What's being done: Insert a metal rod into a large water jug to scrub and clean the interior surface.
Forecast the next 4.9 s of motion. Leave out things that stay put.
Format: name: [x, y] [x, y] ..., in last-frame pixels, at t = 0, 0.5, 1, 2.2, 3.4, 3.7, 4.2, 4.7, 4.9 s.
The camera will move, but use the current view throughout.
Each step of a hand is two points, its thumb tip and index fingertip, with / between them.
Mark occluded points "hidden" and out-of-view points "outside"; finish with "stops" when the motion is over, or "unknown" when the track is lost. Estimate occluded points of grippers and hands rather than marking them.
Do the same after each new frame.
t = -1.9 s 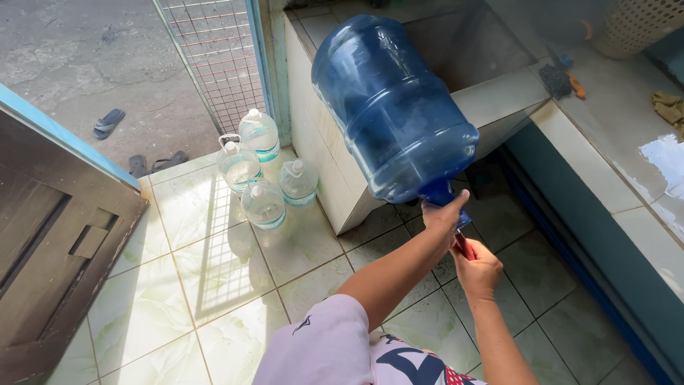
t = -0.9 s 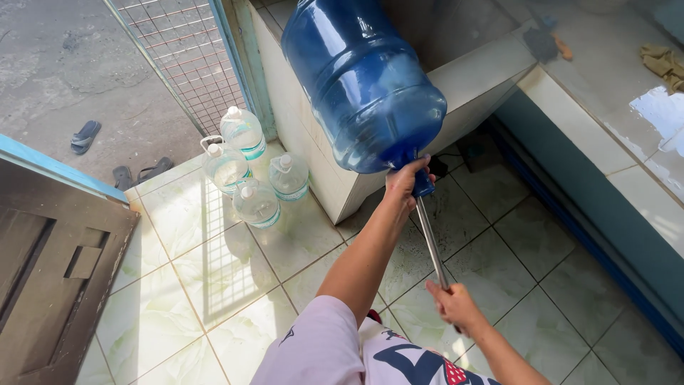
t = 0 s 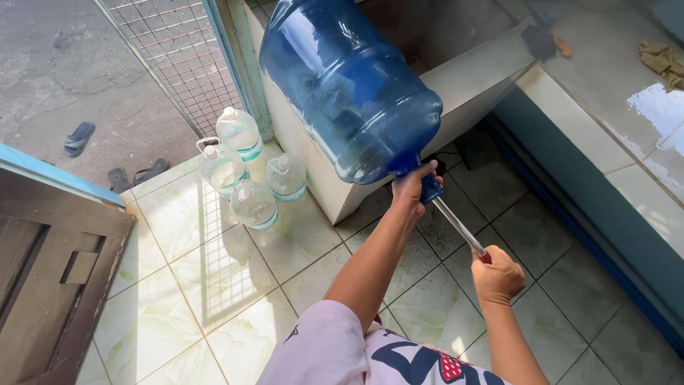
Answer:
large blue water jug: [349, 89] [340, 79] [351, 55] [355, 73] [381, 115] [392, 122] [374, 110] [372, 93] [372, 91]
metal scrubbing rod with red handle: [446, 212] [448, 199] [433, 186] [459, 209] [439, 237] [437, 236] [432, 241] [433, 241] [456, 222]
left hand: [434, 162]/[429, 167] [419, 145]/[415, 152] [420, 119]/[419, 123] [445, 155]/[442, 159] [434, 167]/[431, 170] [439, 173]/[433, 174] [434, 171]/[430, 173] [433, 169]/[430, 174] [436, 165]/[432, 169]
right hand: [476, 246]/[486, 260] [544, 251]/[554, 276] [474, 268]/[486, 280] [507, 250]/[517, 276] [455, 311]/[459, 321] [441, 282]/[450, 295] [445, 318]/[453, 330] [452, 308]/[456, 317] [513, 273]/[522, 288]

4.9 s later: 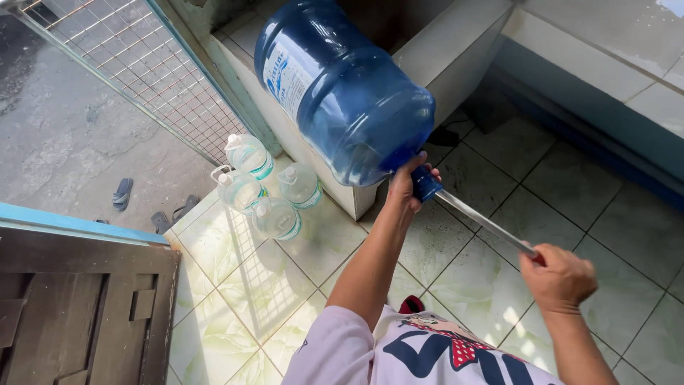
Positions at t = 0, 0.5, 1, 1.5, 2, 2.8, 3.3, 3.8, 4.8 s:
large blue water jug: [343, 93] [342, 82] [344, 78] [351, 77] [356, 78] [379, 61] [387, 63] [375, 46] [387, 45]
metal scrubbing rod with red handle: [458, 204] [453, 196] [434, 201] [451, 201] [444, 204] [430, 219] [426, 226] [401, 211] [398, 208]
left hand: [423, 152]/[422, 156] [420, 138]/[420, 144] [406, 142]/[414, 143] [427, 145]/[420, 149] [430, 148]/[423, 152] [420, 154]/[417, 158] [421, 151]/[419, 157] [415, 126]/[412, 131] [412, 118]/[412, 139]
right hand: [527, 246]/[539, 261] [527, 246]/[540, 270] [464, 275]/[479, 298] [490, 244]/[504, 261] [463, 247]/[476, 264] [472, 316]/[469, 310] [455, 324]/[452, 335] [405, 312]/[400, 341] [385, 297]/[382, 324]

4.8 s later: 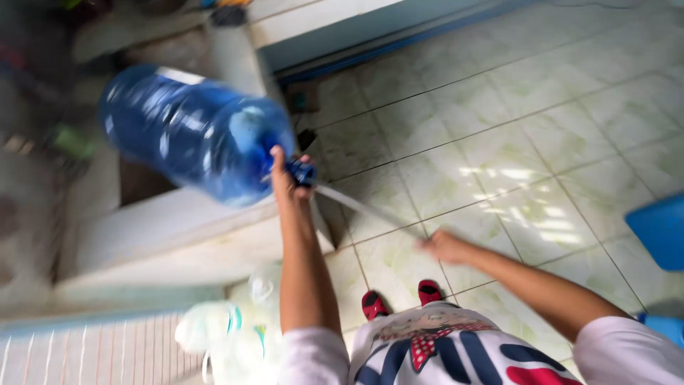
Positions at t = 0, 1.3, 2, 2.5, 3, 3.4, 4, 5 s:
large blue water jug: [198, 135] [185, 160] [181, 171] [180, 158] [183, 165] [205, 164] [213, 161] [215, 164]
metal scrubbing rod with red handle: [344, 199] [329, 192] [327, 192] [322, 203] [332, 194] [359, 186] [359, 209] [366, 215]
left hand: [274, 148]/[291, 157] [242, 168]/[265, 163] [234, 183]/[260, 165] [253, 157]/[264, 159] [266, 161]/[273, 164] [301, 168]/[302, 174] [313, 178]/[312, 183] [315, 185]/[314, 191]
right hand: [418, 243]/[440, 256] [409, 223]/[433, 229] [419, 216]/[442, 222] [409, 247]/[428, 254] [407, 224]/[428, 232] [434, 181]/[443, 187] [409, 237]/[432, 247] [425, 247]/[446, 256]

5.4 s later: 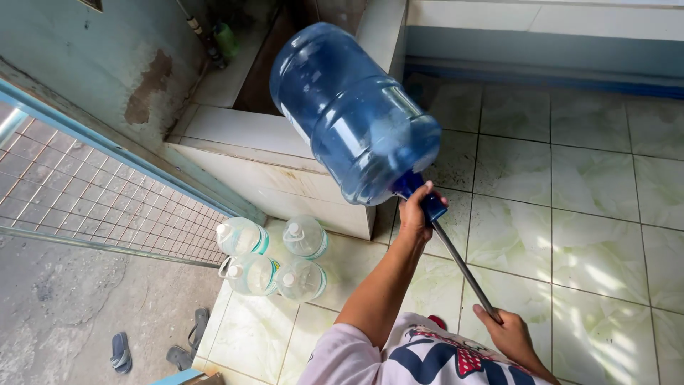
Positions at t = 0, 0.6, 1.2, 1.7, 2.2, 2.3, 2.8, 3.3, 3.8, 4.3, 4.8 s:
large blue water jug: [355, 114] [350, 114] [355, 118] [354, 120] [354, 120] [355, 120] [359, 121] [359, 117] [348, 118] [338, 127] [343, 122]
metal scrubbing rod with red handle: [447, 242] [440, 238] [444, 242] [439, 242] [446, 246] [449, 246] [446, 249] [442, 243] [438, 247] [438, 250] [431, 236]
left hand: [430, 183]/[428, 187] [428, 186]/[425, 191] [424, 185]/[426, 191] [426, 186]/[422, 191] [424, 186]/[423, 192] [425, 188]/[425, 192] [434, 190]/[429, 194] [428, 188]/[428, 193] [415, 185]/[413, 190] [415, 186]/[412, 192] [406, 186]/[417, 192]
right hand: [473, 301]/[487, 321] [458, 275]/[473, 295] [467, 300]/[482, 321] [459, 282]/[476, 303] [481, 314]/[495, 334] [482, 317]/[495, 335] [464, 295]/[479, 314] [461, 286]/[479, 307] [473, 310]/[492, 330] [467, 312]/[484, 331] [447, 275]/[463, 288]

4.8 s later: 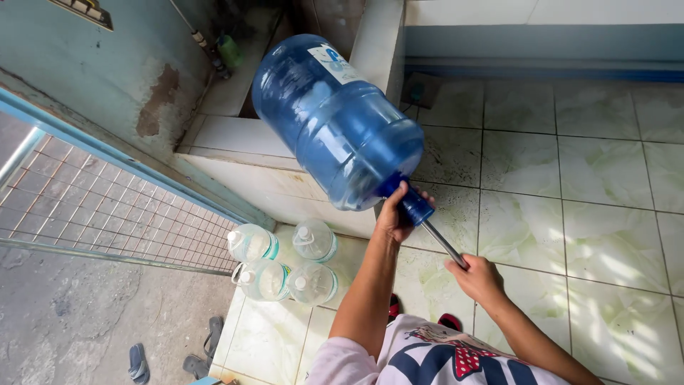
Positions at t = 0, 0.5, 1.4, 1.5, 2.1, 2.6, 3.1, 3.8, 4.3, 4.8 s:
large blue water jug: [338, 123] [352, 117] [347, 108] [348, 109] [355, 108] [352, 114] [334, 121] [331, 116] [346, 109] [329, 125]
metal scrubbing rod with red handle: [433, 231] [443, 238] [439, 236] [443, 240] [434, 242] [435, 243] [437, 239] [424, 234] [434, 230] [439, 241]
left hand: [404, 183]/[416, 188] [422, 178]/[422, 183] [409, 166]/[416, 173] [414, 169]/[422, 177] [426, 180]/[420, 186] [419, 185]/[415, 187] [407, 179]/[403, 181] [401, 178]/[401, 183] [407, 179]/[407, 180] [409, 175]/[405, 180]
right hand: [451, 269]/[467, 281] [463, 284]/[480, 300] [481, 308]/[497, 326] [473, 302]/[491, 319] [443, 279]/[456, 297] [440, 276]/[454, 290] [466, 291]/[484, 303] [441, 271]/[458, 286] [447, 272]/[465, 285] [470, 300]/[483, 314]

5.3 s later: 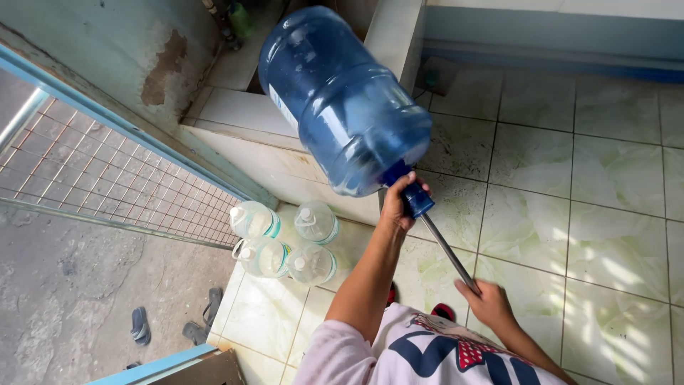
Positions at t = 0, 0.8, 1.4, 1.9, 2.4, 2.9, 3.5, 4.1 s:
large blue water jug: [344, 102] [331, 114] [342, 114] [346, 94] [363, 104] [363, 95] [388, 82] [390, 96]
metal scrubbing rod with red handle: [436, 233] [435, 235] [426, 239] [464, 159] [472, 133] [404, 138] [415, 136] [443, 155]
left hand: [412, 173]/[415, 175] [409, 173]/[408, 177] [411, 193]/[414, 189] [382, 101]/[413, 113] [353, 112]/[407, 123] [345, 123]/[411, 136] [427, 132]/[412, 106] [432, 147]/[413, 124]
right hand: [457, 283]/[474, 300] [466, 300]/[481, 317] [433, 271]/[445, 287] [554, 203]/[543, 179] [541, 155]/[552, 132] [454, 122]/[411, 166] [417, 176]/[428, 178] [525, 220]/[510, 232]

